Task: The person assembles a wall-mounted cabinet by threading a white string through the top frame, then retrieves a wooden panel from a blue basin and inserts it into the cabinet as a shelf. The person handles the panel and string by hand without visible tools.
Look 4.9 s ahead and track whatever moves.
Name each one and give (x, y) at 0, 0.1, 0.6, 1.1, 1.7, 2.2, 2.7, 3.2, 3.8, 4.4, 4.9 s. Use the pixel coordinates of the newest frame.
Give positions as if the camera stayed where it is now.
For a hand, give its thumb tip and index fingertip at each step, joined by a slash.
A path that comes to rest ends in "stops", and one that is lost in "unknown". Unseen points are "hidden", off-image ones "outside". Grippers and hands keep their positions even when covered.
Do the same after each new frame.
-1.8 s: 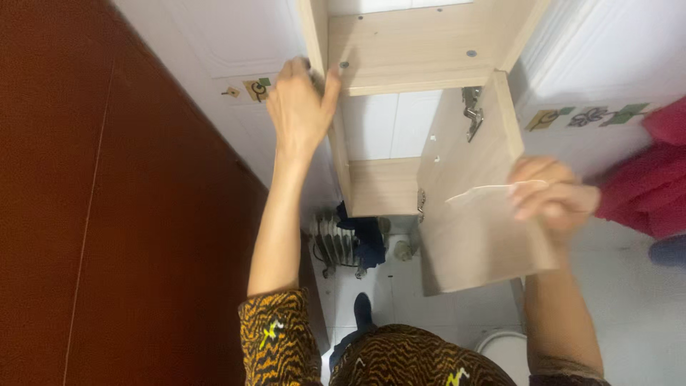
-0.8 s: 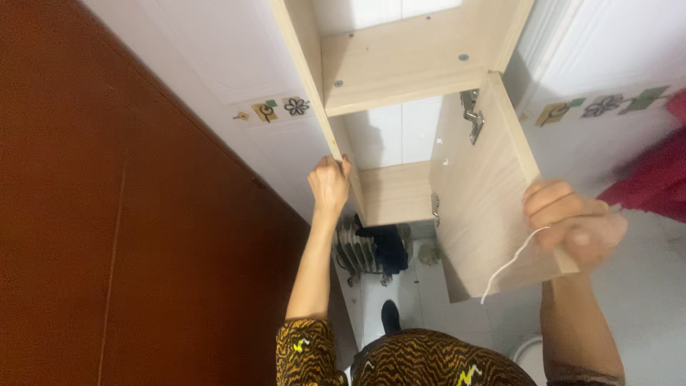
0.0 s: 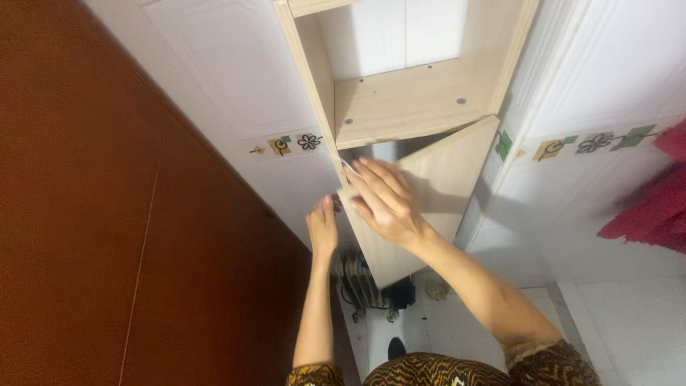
light wood cabinet door: (420, 193) (419, 187) (418, 183) (422, 184) (476, 220) (441, 205) (421, 177) (460, 200) (516, 215) (469, 213) (416, 207)
short white string: (349, 166) (348, 152) (325, 123) (333, 121) (447, 271) (361, 204) (321, 120) (395, 252) (530, 265) (458, 228) (475, 210)
left hand: (328, 196)/(338, 199) (327, 202)/(336, 197) (365, 208)/(348, 199) (373, 209)/(349, 197) (404, 305)/(391, 265) (356, 281)/(354, 270) (357, 272)/(356, 269) (378, 272)/(382, 277) (427, 303)/(423, 307) (463, 314)/(453, 308) (390, 270)/(379, 270)
right hand: (352, 198)/(352, 173) (347, 177)/(348, 154) (343, 158)/(345, 131) (344, 158)/(347, 132) (489, 293)/(487, 262) (379, 259)/(387, 218) (332, 166)/(344, 133) (415, 289)/(419, 251) (542, 281)/(551, 257) (478, 318)/(500, 247) (488, 263)/(498, 225)

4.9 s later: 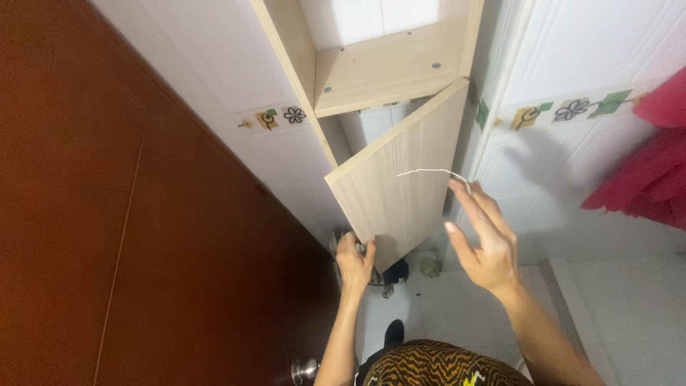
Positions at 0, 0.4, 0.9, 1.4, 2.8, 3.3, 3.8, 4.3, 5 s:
light wood cabinet door: (399, 180) (399, 166) (400, 160) (394, 158) stops
short white string: (436, 170) (426, 159) (410, 147) (393, 152) (401, 128) outside (408, 14) outside outside
left hand: (372, 239)/(362, 239) (358, 209)/(346, 212) (353, 197)/(333, 200) (369, 164)/(369, 152) (380, 141)/(381, 137) outside outside outside outside
right hand: (448, 221)/(456, 183) (435, 208)/(443, 173) (418, 196)/(425, 162) (412, 184)/(404, 157) (412, 136)/(416, 130) (411, 7)/(416, 19) (416, 24)/(425, 34) (465, 20)/(482, 22) (462, 20)/(477, 22)

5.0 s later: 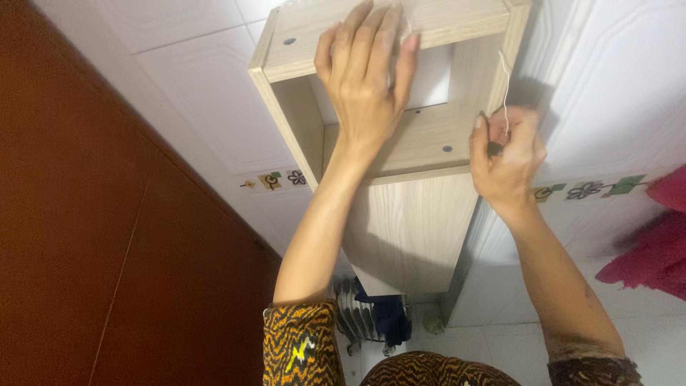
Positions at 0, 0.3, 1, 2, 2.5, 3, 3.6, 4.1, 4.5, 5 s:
left hand: (415, 30)/(394, 0) (411, 33)/(398, 5) (405, 38)/(403, 4) (372, 62)/(367, 44) (363, 42)/(349, 35) (366, 40)/(356, 36) (370, 59)/(367, 49) (381, 49)/(384, 50) (387, 62)/(393, 62) (392, 56)/(391, 49)
right hand: (479, 116)/(496, 120) (481, 114)/(497, 117) (478, 122)/(495, 119) (440, 51)/(422, 49) (433, 37)/(430, 18) (424, 24)/(417, 29) (424, 50)/(421, 35) (414, 59)/(415, 42) (418, 57)/(418, 45) (404, 65)/(393, 56)

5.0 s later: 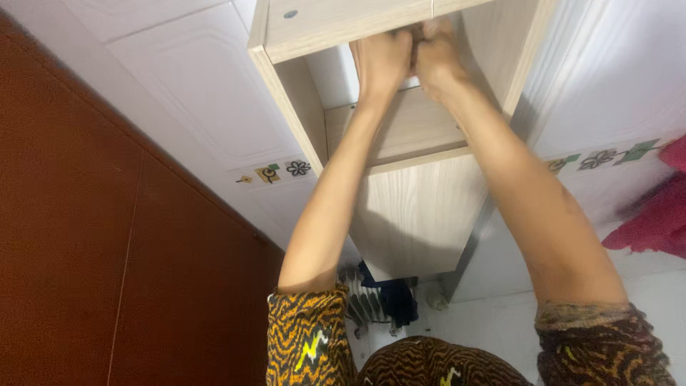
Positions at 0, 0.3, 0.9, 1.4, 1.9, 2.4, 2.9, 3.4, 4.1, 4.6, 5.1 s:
short white string: hidden (422, 34) hidden hidden (397, 35) (398, 35) (398, 33) (399, 32) (407, 44) (424, 49) (418, 56)
left hand: (396, 32)/(394, 23) (377, 46)/(369, 22) (386, 16)/(368, 8) (379, 22)/(374, 14) (397, 44)/(397, 37) (402, 44)/(403, 33) (390, 55)/(396, 38) (403, 46)/(402, 43) (408, 53)/(409, 53) (423, 81)/(421, 77) (427, 90)/(423, 88)
right hand: (407, 41)/(396, 32) (410, 31)/(408, 30) (405, 27)/(410, 28) (409, 19)/(414, 8) (405, 22)/(409, 14) (401, 33)/(404, 20) (403, 29)/(416, 19) (410, 25)/(410, 17) (411, 31)/(408, 18) (425, 64)/(434, 52) (423, 51)/(414, 49)

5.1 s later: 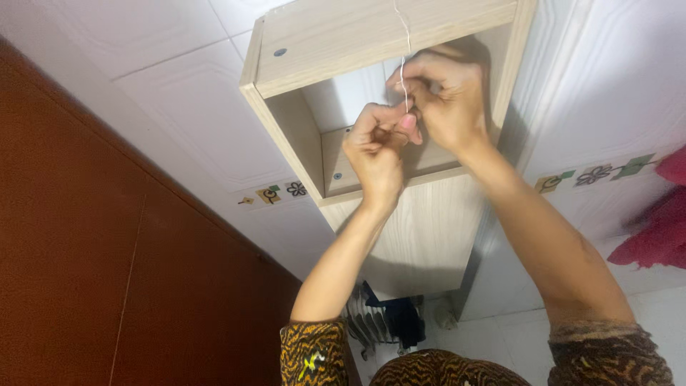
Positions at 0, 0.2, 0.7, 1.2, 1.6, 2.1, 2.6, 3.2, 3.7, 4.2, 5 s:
short white string: (404, 84) (405, 82) (416, 75) (413, 77) (412, 84) (405, 88) (405, 82) (410, 72) (404, 80) hidden hidden
left hand: (414, 115)/(410, 113) (410, 116)/(406, 116) (406, 112)/(407, 103) (409, 112)/(409, 108) (396, 108)/(394, 111) (407, 113)/(403, 117) (407, 117)/(406, 118) (410, 112)/(404, 98) (401, 61)/(395, 55) (364, 45)/(363, 43) (371, 45)/(369, 42)
right hand: (409, 79)/(400, 77) (410, 89)/(396, 85) (396, 93)/(413, 99) (409, 98)/(426, 103) (426, 95)/(424, 90) (413, 92)/(410, 88) (403, 98)/(413, 97) (412, 85)/(417, 83) (405, 86)/(404, 87) (398, 43)/(408, 24) (408, 38)/(411, 23)

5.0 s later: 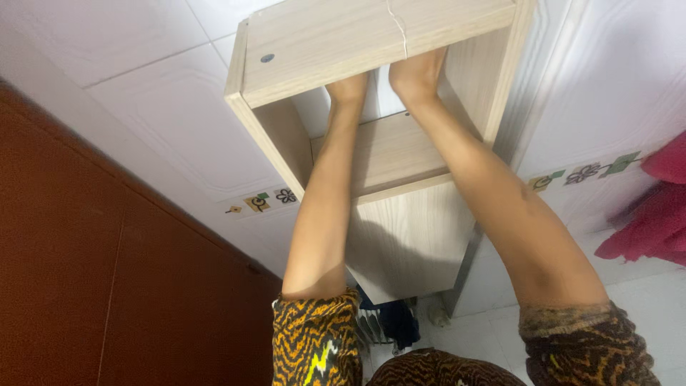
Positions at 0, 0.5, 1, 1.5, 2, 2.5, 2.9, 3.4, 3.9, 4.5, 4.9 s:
left hand: (358, 45)/(357, 43) (362, 51)/(359, 47) (361, 48)/(356, 44) (353, 51)/(352, 54) (341, 62)/(344, 59) (331, 60)/(334, 55) (330, 50)/(333, 52) (330, 43)/(326, 40) (325, 42)/(325, 39) (329, 47)/(324, 36) (347, 52)/(338, 42)
right hand: (397, 38)/(399, 22) (401, 40)/(403, 24) (396, 46)/(402, 51) (375, 54)/(378, 51) (370, 79)/(365, 57) (382, 60)/(378, 59) (393, 52)/(391, 52) (386, 49)/(385, 41) (391, 50)/(390, 43) (389, 55)/(387, 38) (407, 74)/(391, 48)

